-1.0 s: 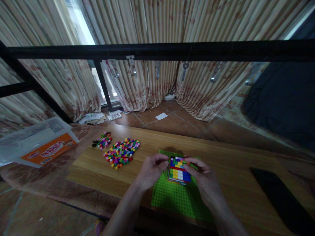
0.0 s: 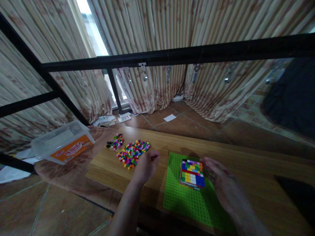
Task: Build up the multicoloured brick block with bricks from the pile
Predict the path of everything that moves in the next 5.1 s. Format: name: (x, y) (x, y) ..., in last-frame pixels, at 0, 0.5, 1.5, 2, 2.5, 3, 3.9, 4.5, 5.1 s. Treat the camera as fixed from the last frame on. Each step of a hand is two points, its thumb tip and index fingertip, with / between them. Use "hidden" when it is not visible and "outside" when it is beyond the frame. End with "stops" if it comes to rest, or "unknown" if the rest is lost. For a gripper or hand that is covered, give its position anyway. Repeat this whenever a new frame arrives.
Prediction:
small blue brick: hidden hidden (151, 155) (158, 151) (184, 163) (192, 168) (198, 170) (198, 170) hidden
left hand: (159, 158)/(162, 160) (141, 157)/(142, 154) (150, 156)/(152, 156) (158, 152)/(158, 153) (185, 162)/(185, 160) (194, 166)/(195, 165) (180, 162)/(181, 162) (181, 164)/(182, 165) (178, 163)/(179, 163)
right hand: (208, 161)/(206, 160) (204, 162)/(202, 162) (204, 162)/(201, 160) (205, 160)/(202, 159) (198, 170)/(195, 162) (193, 173)/(190, 167) (200, 168)/(202, 170) (198, 169)/(201, 170) (200, 162)/(196, 159)

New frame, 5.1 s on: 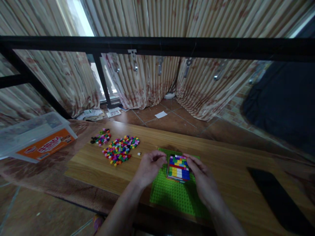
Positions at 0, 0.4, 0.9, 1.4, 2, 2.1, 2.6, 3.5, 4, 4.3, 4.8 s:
small white brick: (139, 153) (139, 153) (139, 153) (140, 154) (160, 154) (165, 157) (178, 167) (196, 162) (188, 166) stops
left hand: (166, 158)/(167, 159) (165, 158)/(167, 159) (134, 152)/(137, 153) (137, 155)/(140, 156) (164, 157)/(162, 158) (169, 159)/(168, 158) (180, 170)/(180, 164) (166, 153)/(163, 152) (167, 159)/(167, 157) (168, 159)/(168, 158) (168, 161)/(168, 159)
right hand: (186, 157)/(183, 155) (185, 158)/(182, 157) (197, 156)/(189, 156) (195, 156)/(189, 157) (192, 161)/(189, 159) (188, 164)/(186, 160) (181, 169)/(176, 162) (197, 164)/(197, 164) (188, 166)/(188, 166) (187, 166)/(189, 162) (187, 165)/(187, 159)

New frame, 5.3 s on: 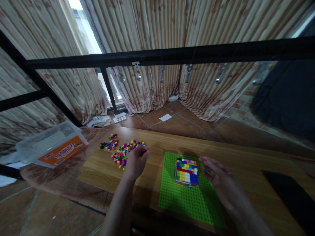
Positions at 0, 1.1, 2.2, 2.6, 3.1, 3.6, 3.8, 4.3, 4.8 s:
small green brick: hidden hidden (188, 168) (206, 162) (192, 167) (192, 168) hidden hidden hidden
left hand: (150, 152)/(150, 151) (140, 153)/(144, 152) (188, 172)/(189, 164) (175, 159)/(174, 157) (174, 160)/(174, 158) (174, 161)/(173, 159) (172, 160)/(172, 159) (138, 155)/(140, 152) (133, 157)/(135, 153)
right hand: (208, 161)/(204, 159) (203, 163)/(198, 163) (191, 171)/(187, 168) (207, 164)/(205, 163) (194, 169)/(192, 170) (193, 167)/(192, 161) (192, 167)/(192, 162) (192, 168)/(191, 161) (196, 166)/(193, 161)

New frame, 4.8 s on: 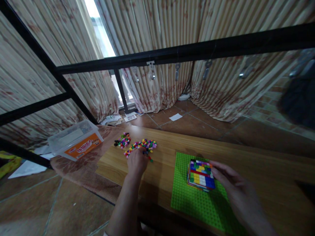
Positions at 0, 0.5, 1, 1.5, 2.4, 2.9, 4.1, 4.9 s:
small light blue brick: hidden hidden hidden (161, 157) (200, 170) (197, 163) (195, 167) hidden
left hand: (144, 155)/(146, 151) (147, 159)/(151, 155) (151, 157)/(152, 157) (157, 159)/(162, 159) (200, 172)/(205, 173) (194, 165)/(198, 161) (195, 167)/(194, 159) (178, 158)/(179, 155)
right hand: (212, 169)/(209, 164) (211, 169)/(208, 164) (211, 169)/(207, 165) (211, 169)/(207, 165) (211, 171)/(206, 166) (211, 170)/(207, 170) (205, 167)/(204, 160) (209, 167)/(207, 160)

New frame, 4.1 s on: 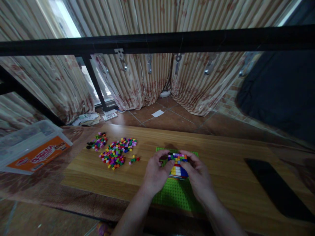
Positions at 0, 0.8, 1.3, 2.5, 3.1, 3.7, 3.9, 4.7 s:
left hand: (172, 161)/(171, 153) (156, 154)/(158, 151) (124, 153)/(127, 149) (170, 162)/(175, 160) (174, 162)/(179, 162) (174, 161)/(178, 162) (173, 162)/(178, 163) (148, 152)/(150, 150)
right hand: (180, 160)/(180, 153) (183, 159)/(183, 152) (188, 157)/(185, 153) (186, 155)/(184, 153) (186, 156)/(183, 154) (181, 158)/(182, 152) (178, 158)/(179, 151) (176, 158)/(177, 152)

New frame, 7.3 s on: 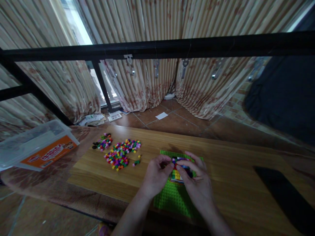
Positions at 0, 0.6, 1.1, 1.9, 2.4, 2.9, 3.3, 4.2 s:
small yellow brick: (139, 156) (139, 156) (139, 156) (139, 156) (151, 158) (166, 162) (173, 164) (173, 165)
left hand: (174, 165)/(174, 163) (174, 165)/(173, 163) (175, 166)/(175, 164) (134, 162)/(138, 159) (137, 158)/(139, 159) (164, 164)/(168, 165) (172, 165)/(175, 167) (172, 166)/(175, 167)
right hand: (179, 166)/(177, 164) (179, 162)/(180, 155) (177, 163)/(178, 156) (186, 159)/(185, 154) (187, 158)/(186, 155) (188, 157)/(186, 154) (188, 157)/(185, 154) (175, 162)/(180, 152)

